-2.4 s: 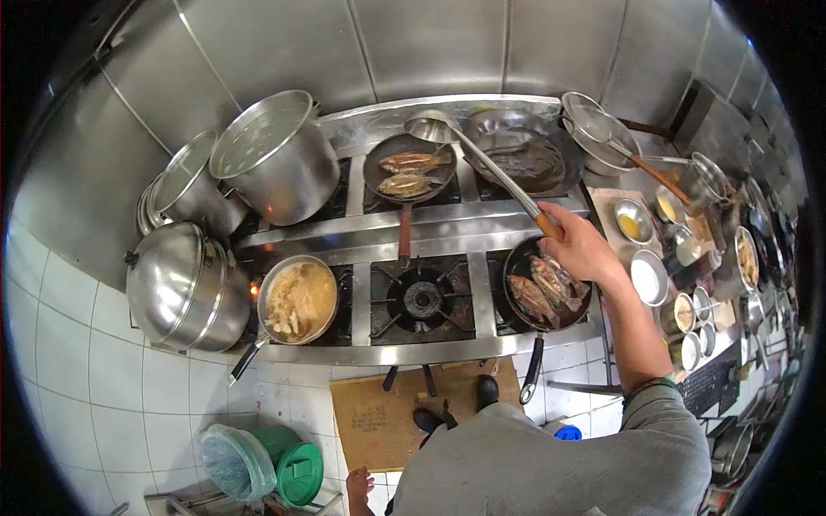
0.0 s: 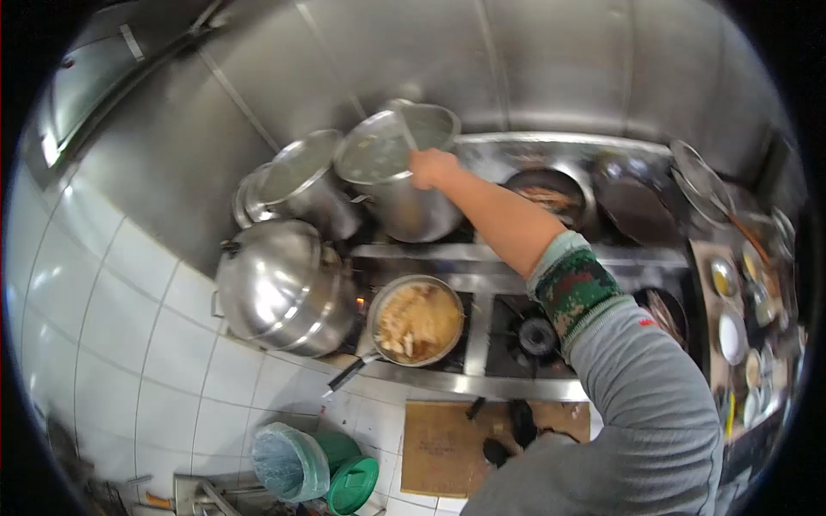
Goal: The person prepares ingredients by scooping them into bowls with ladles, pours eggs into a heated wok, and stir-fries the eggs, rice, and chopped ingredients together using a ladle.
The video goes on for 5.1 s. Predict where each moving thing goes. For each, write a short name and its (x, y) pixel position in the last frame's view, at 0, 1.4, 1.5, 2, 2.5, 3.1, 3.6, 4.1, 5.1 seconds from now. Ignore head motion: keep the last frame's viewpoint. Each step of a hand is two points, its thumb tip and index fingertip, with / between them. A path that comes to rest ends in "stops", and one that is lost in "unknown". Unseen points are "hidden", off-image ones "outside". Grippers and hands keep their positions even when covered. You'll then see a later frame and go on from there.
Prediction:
steel ladle with wooden grip: (405, 132) (422, 140) (422, 140) (422, 140) (422, 140) (422, 140) hidden hidden hidden
red-handled frying pan with two fish: (545, 199) (562, 217) (563, 218) (564, 214) (564, 214) (564, 214) hidden hidden hidden
left hand: (428, 515)/outside (532, 276)/(537, 279) (536, 278)/(542, 281) (562, 320)/(565, 330) (573, 450)/(567, 448) (630, 425)/(627, 427) (577, 455)/(567, 462) (584, 512)/(589, 500) unknown
right hand: (425, 182)/(421, 170) outside outside outside outside outside outside unknown

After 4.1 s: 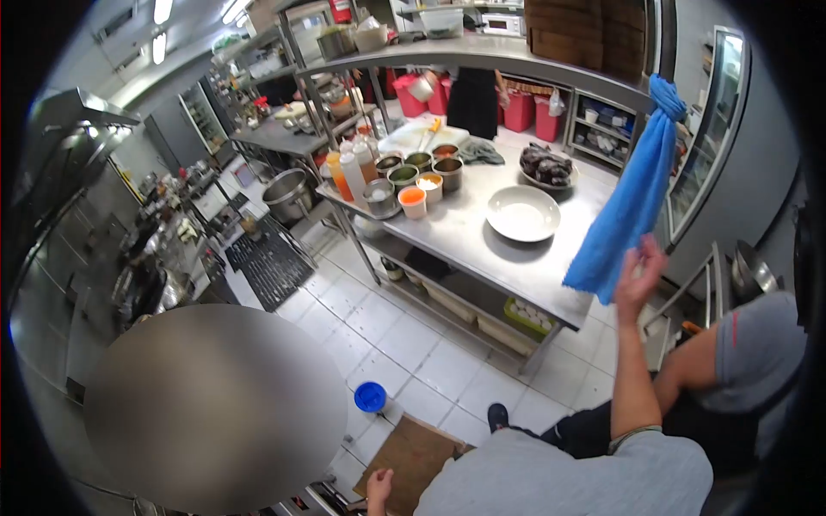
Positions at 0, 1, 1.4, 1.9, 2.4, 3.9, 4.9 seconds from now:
blue towel: (629, 206) (647, 164) (640, 167) (570, 135) (570, 135) hidden hidden
left hand: (391, 472)/(384, 472) (643, 194)/(636, 183) (620, 235)/(615, 221) (427, 267)/(428, 258) (315, 320)/(310, 317) (208, 203)/(207, 205) (209, 170)/(209, 172)
right hand: (632, 250)/(644, 237) (619, 252)/(610, 245) (583, 326)/(577, 329) (492, 326)/(496, 333) (472, 381)/(470, 387) (258, 201)/(262, 203) (259, 171)/(261, 171)

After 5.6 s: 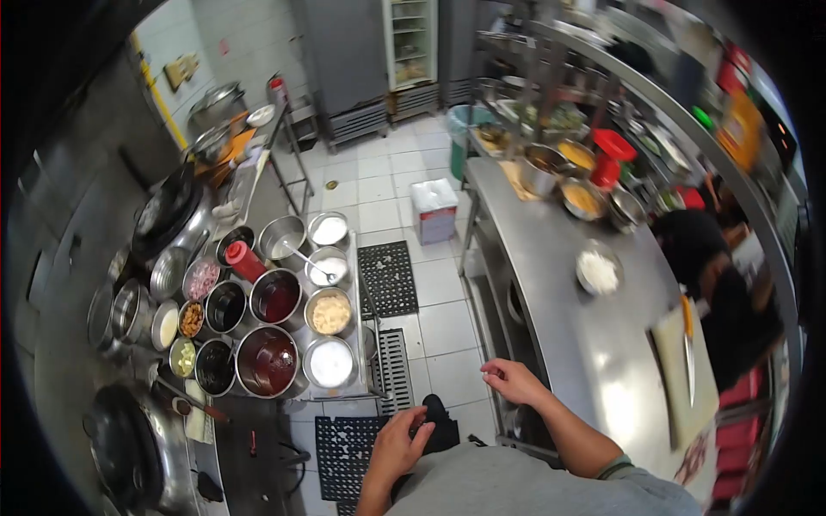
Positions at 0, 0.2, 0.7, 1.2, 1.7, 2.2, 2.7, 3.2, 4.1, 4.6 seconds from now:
black wok: (165, 206) (165, 206) (165, 206) (165, 206) (165, 206) (165, 206) (163, 199) (161, 200) (160, 189) (161, 181)
bamboo wok brush: hidden (232, 164) (232, 164) (232, 164) (232, 164) (232, 164) (229, 167) (144, 170) (153, 193) (168, 131)
left hand: (433, 427)/(424, 411) (426, 339)/(419, 326) (392, 185)/(384, 184) (329, 153)/(323, 157) (296, 171)/(291, 177) (203, 143)/(195, 142) (186, 171)/(184, 177) stops
right hand: (487, 378)/(486, 371) (492, 312)/(489, 307) (420, 162)/(417, 164) (330, 168)/(329, 172) (273, 227)/(275, 232) (249, 141)/(247, 143) (239, 154)/(237, 157) (157, 162)/(154, 161) (165, 180)/(161, 177) (180, 116)/(176, 116)

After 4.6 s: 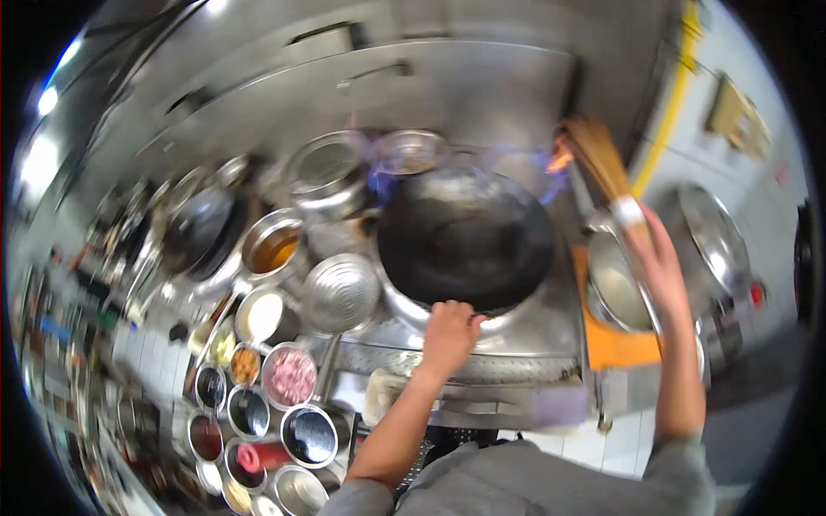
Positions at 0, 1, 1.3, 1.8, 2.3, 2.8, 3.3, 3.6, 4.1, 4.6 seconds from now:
bamboo wok brush: (612, 183) hidden hidden hidden (552, 350) stops
right hand: (633, 234)/(639, 205) (409, 511)/(387, 500) outside outside unknown

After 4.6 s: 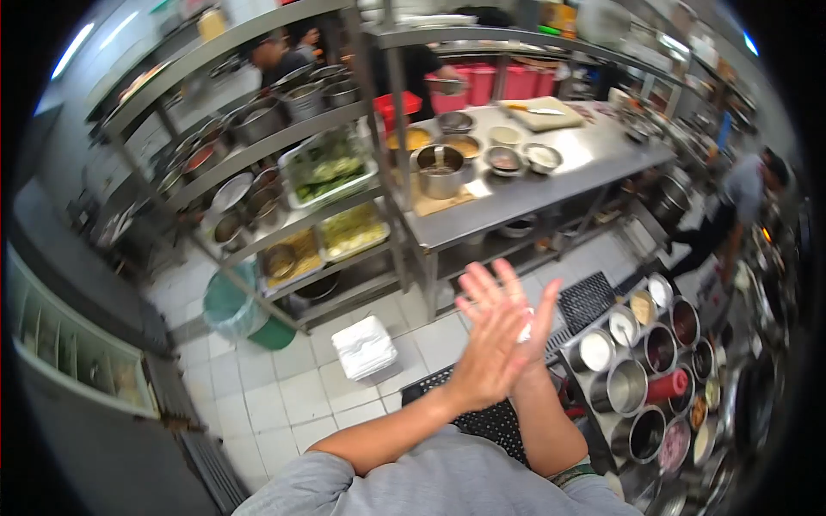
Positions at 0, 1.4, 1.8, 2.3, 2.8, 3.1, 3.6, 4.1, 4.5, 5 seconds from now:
long metal seasoning spoon: hidden (632, 336) (623, 366) (638, 349) (670, 308) (669, 303) (666, 310) (662, 318) (647, 330) (656, 328)
steel bowl of white rice: (541, 157) (541, 157) (541, 157) (541, 157) (544, 158) (559, 171) (592, 213) (638, 255) (632, 259) (628, 257)
left hand: (521, 350)/(527, 313) (401, 243)/(403, 245) (516, 212)/(515, 212) (539, 167)/(538, 175) (535, 167)/(534, 172) (539, 177)/(538, 180) (562, 213)/(559, 210) (611, 256)/(608, 252) (603, 254)/(600, 251) (600, 254)/(597, 251)
right hand: (559, 282)/(497, 259) (640, 336)/(644, 340) (637, 366)/(644, 372) (656, 338)/(654, 340) (682, 298)/(683, 301) (679, 292)/(680, 296) (679, 310)/(678, 312) (679, 322)/(679, 323) (660, 333)/(660, 335) (672, 339)/(672, 339)

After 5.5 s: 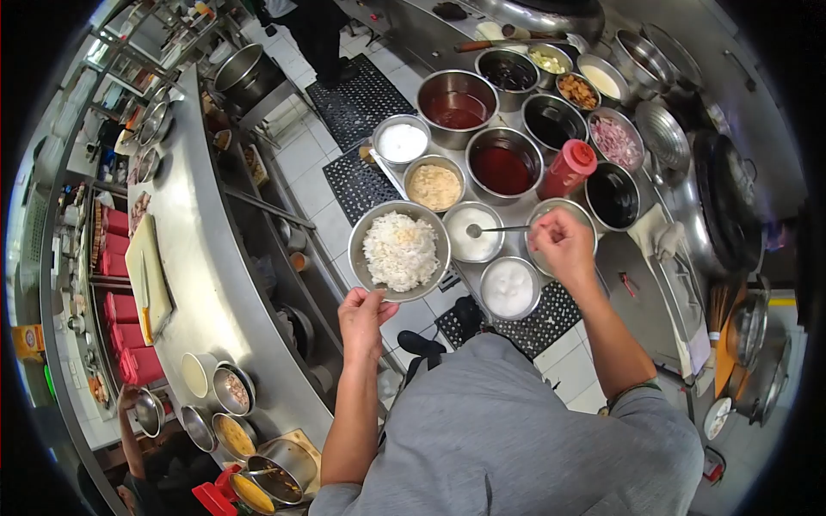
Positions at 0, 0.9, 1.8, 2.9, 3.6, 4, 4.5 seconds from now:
long metal seasoning spoon: (501, 228) (500, 236) (489, 247) stops
steel bowl of white rice: (400, 250) (422, 293) (656, 295) (661, 135) stops
long steel wok ladle with wooden grip: hidden hidden (772, 352) (786, 171) (718, 98) (760, 132) (784, 233)
perforated steel skimmer: (662, 135) (662, 135) (662, 135) (677, 137) (674, 130) (678, 134) (687, 141)
left hand: (379, 290)/(377, 296) (405, 332)/(403, 340) (625, 320)/(623, 323) (669, 180)/(666, 160) (669, 191)/(670, 167) (671, 194)/(671, 168) (743, 238)/(748, 224)
right hand: (534, 229)/(536, 228) (558, 227)/(560, 228) (746, 333)/(750, 329) (773, 233)/(770, 213) (718, 132)/(711, 121) (758, 189)/(752, 173) (762, 274)/(765, 261)

